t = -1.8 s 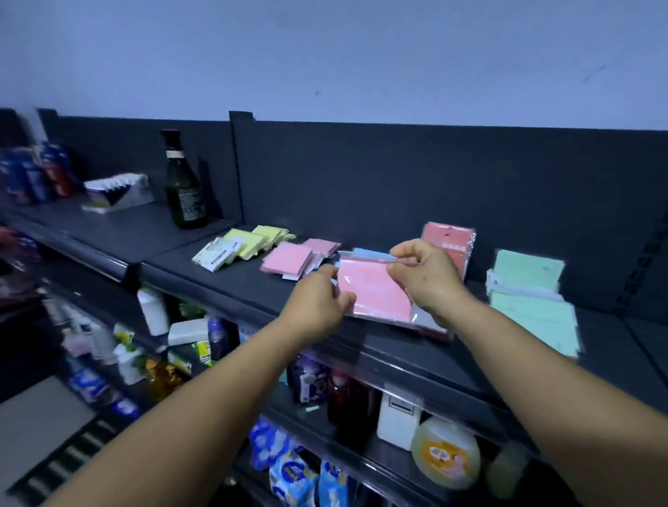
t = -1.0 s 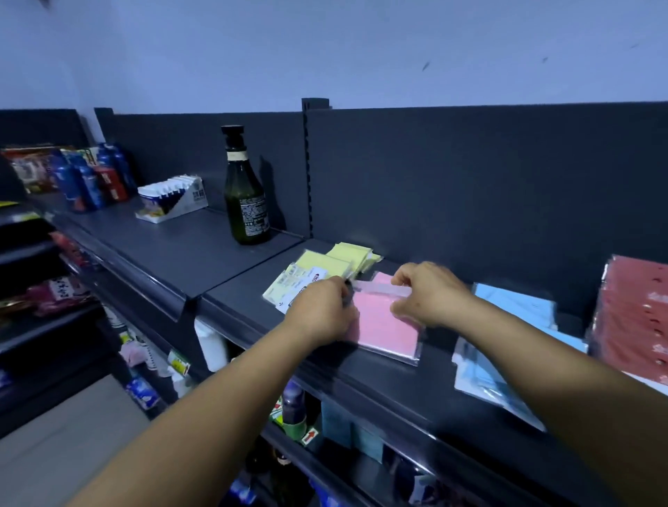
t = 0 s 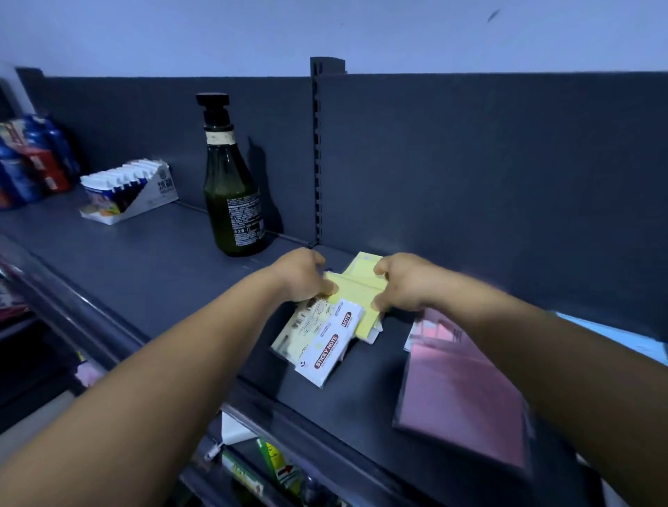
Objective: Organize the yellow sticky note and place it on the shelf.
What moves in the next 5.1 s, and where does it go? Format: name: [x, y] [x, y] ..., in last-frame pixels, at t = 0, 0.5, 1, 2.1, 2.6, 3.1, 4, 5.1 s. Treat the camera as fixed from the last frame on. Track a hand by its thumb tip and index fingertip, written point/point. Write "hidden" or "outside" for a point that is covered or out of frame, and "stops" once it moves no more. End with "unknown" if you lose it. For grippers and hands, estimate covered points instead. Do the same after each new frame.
stack of yellow sticky note packs: [355, 296] [347, 272] [340, 282] [338, 272] [352, 259] [409, 246] [386, 248] [369, 264]
square yellow sticky note pack: [366, 267] hidden hidden hidden hidden [375, 285] [341, 287] [329, 307]
left hand: [336, 288]/[322, 261] [329, 260]/[332, 249] [325, 263]/[331, 257] [309, 268]/[319, 245] [331, 248]/[329, 220] [384, 272]/[356, 245] [343, 277]/[351, 251] [361, 239]/[356, 231]
right hand: [373, 306]/[379, 280] [369, 265]/[367, 255] [370, 265]/[373, 271] [395, 282]/[384, 266] [369, 262]/[369, 258] [434, 250]/[431, 244] [405, 251]/[398, 244] [397, 274]/[391, 252]

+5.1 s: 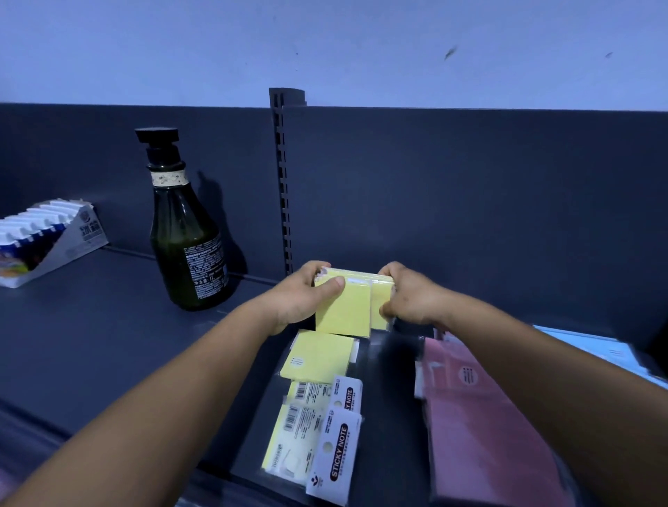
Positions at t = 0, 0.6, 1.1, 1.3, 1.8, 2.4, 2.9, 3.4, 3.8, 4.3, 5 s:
stack of yellow sticky note packs: [353, 301] [354, 289] [357, 284] [358, 285] [357, 283] [360, 271] stops
square yellow sticky note pack: [318, 356] [318, 356] [318, 356] [318, 356] [318, 356] [321, 349] [343, 302] [350, 291] [351, 280] stops
yellow sticky note packs with white header: [314, 437] [314, 437] [314, 437] [314, 437] [314, 437] [314, 437] [314, 437] [314, 437] [314, 437] [319, 425] [320, 340]
left hand: [345, 278]/[334, 266] [338, 281]/[329, 263] [343, 292]/[323, 264] [342, 296]/[317, 271] [344, 299]/[310, 275] [303, 383]/[308, 334] [326, 300]/[317, 283] [341, 293]/[315, 270] [335, 350]/[318, 335] [297, 474]/[312, 385] [320, 361]/[293, 342]
right hand: [386, 309]/[375, 286] [382, 289]/[396, 285] [382, 286]/[402, 291] [387, 289]/[406, 292] [378, 294]/[398, 296] [338, 371]/[342, 336] [365, 309]/[374, 310] [370, 295]/[387, 300] [317, 368]/[334, 344] [331, 483]/[325, 370] [334, 354]/[357, 320]

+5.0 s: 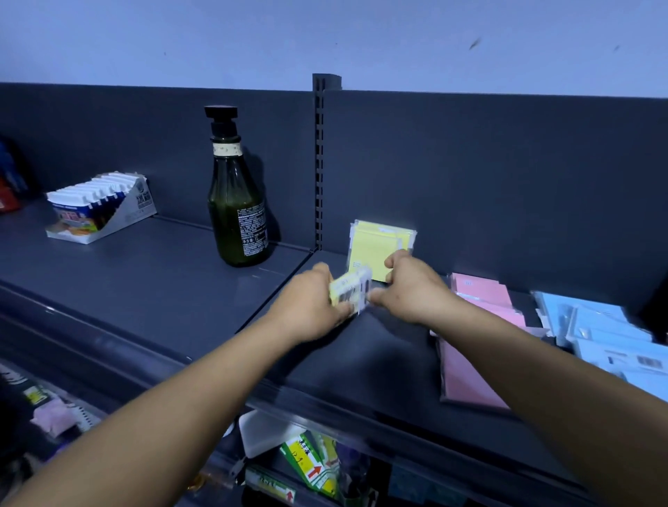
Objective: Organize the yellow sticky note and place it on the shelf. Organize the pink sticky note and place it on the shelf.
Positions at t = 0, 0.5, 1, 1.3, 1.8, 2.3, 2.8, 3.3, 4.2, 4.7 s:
large pink sticky note pack: [476, 372] [476, 372] [476, 372] [476, 372] [476, 372] [476, 372] [476, 372] [476, 372] [483, 356] [457, 295]
yellow sticky note packs with white header: [351, 289] [360, 291] [368, 270] [372, 264] [373, 261] [374, 264] [373, 264] [380, 263] [398, 262] [398, 262]
left hand: [352, 302]/[330, 286] [345, 291]/[345, 267] [347, 272]/[342, 268] [354, 271]/[343, 254] [356, 269]/[352, 259] [349, 257]/[342, 270] [360, 270]/[344, 274] [411, 281]/[392, 244] [464, 362]/[445, 305] [428, 283]/[433, 278]
right hand: [364, 296]/[383, 273] [384, 298]/[367, 275] [385, 282]/[397, 275] [383, 279]/[399, 273] [384, 275]/[399, 271] [384, 269]/[400, 275] [380, 274]/[397, 278] [429, 265]/[441, 258] [510, 362]/[493, 299] [517, 343]/[506, 286]

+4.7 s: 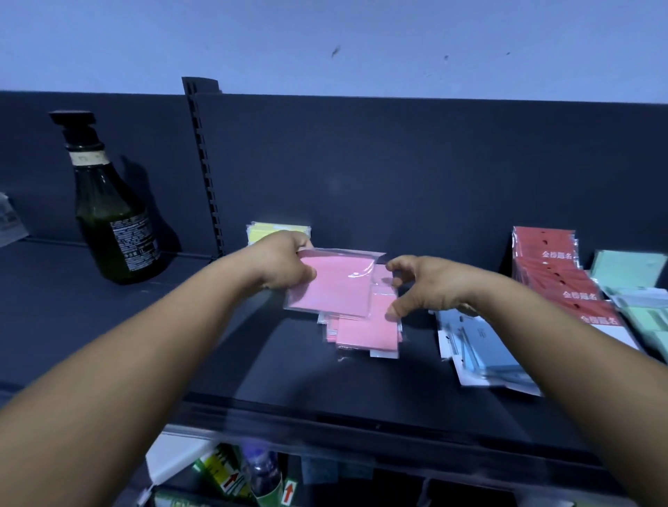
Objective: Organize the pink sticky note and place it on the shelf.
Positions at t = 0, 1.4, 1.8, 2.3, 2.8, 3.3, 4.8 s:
large pink sticky note pack: [334, 282] [348, 297] [315, 293] [342, 311] [345, 292] [343, 295] [309, 287]
stack of small pink sticky note packs: [382, 275] [382, 275] [382, 275] [382, 275] hidden hidden [370, 286]
left hand: [309, 274]/[311, 269] [332, 293]/[326, 279] [292, 290]/[296, 276] [324, 315]/[322, 298] [333, 299]/[334, 264] [327, 293]/[320, 274] [292, 288]/[284, 284]
right hand: [385, 317]/[380, 268] [396, 302]/[388, 297] [382, 320]/[387, 295] [388, 303]/[382, 296] [369, 301]/[363, 269] [367, 288]/[360, 277] [364, 297]/[380, 285]

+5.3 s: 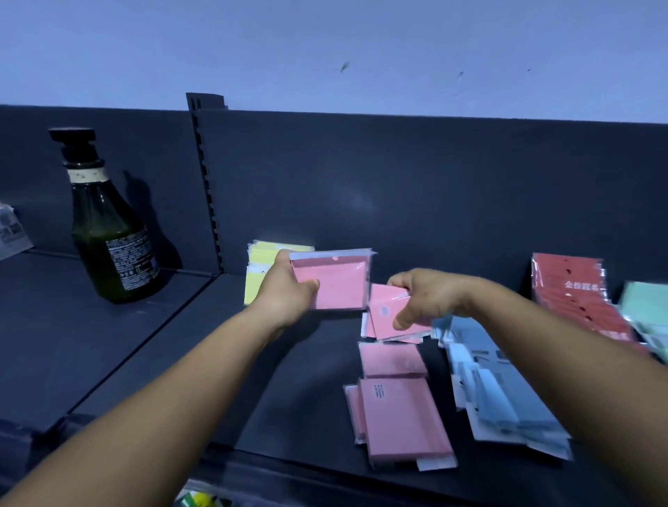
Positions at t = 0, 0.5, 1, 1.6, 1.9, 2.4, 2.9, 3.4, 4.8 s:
large pink sticky note pack: [332, 281] [360, 277] [371, 285] [370, 280] [371, 273] stops
stack of small pink sticky note packs: [397, 313] [377, 333] [377, 333] [377, 333] [378, 332] [376, 311] [367, 315] [352, 319] [327, 319]
small pink sticky note pack: [392, 359] [392, 359] [392, 359] [392, 359] [392, 359] [392, 359] [392, 359] [378, 355] [315, 349]
square pink sticky note pack: [404, 419] [404, 419] [404, 419] [404, 419] [404, 419] [404, 419] [404, 419] [404, 419] [404, 334]
left hand: [313, 278]/[309, 262] [342, 274]/[338, 260] [351, 283]/[337, 267] [356, 283]/[342, 282] [368, 305]/[347, 303] [373, 332]/[377, 293] [358, 323]/[351, 293] [345, 318]/[341, 300] [319, 329]/[314, 305]
right hand: [398, 330]/[395, 310] [379, 280]/[386, 269] [393, 284]/[397, 281] [387, 280]/[403, 285] [385, 313]/[398, 305] [383, 334]/[386, 304] [387, 344]/[396, 326] [391, 360]/[399, 341] [425, 316]/[428, 318]

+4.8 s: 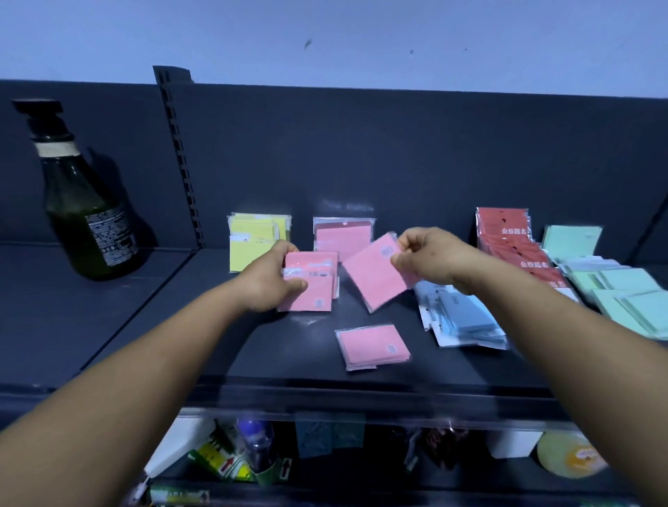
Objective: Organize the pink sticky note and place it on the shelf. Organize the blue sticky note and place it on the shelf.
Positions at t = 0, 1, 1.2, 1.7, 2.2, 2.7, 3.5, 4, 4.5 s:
stack of small pink sticky note packs: [312, 272] [333, 275] [331, 273] [333, 272] [342, 272] [345, 254] [342, 249] stops
small pink sticky note pack: [307, 292] [325, 294] [325, 291] hidden hidden hidden hidden hidden hidden
small pink sticky note pack: [373, 346] [373, 345] [359, 327] [332, 293] [341, 293] [345, 268] [343, 263] stops
left hand: [306, 280]/[299, 261] [325, 283]/[320, 256] [327, 281]/[323, 255] [324, 293]/[317, 258] [333, 293]/[318, 256] [338, 272]/[327, 249] [330, 260]/[315, 251] [337, 262]/[305, 240] [423, 284]/[400, 247]
right hand: [395, 259]/[398, 258] [389, 367]/[383, 336] [361, 327]/[367, 310] [335, 303]/[354, 256] [356, 297]/[362, 258] [360, 274]/[363, 265] [353, 264]/[368, 262] [354, 262]/[365, 266] [419, 283]/[422, 247]

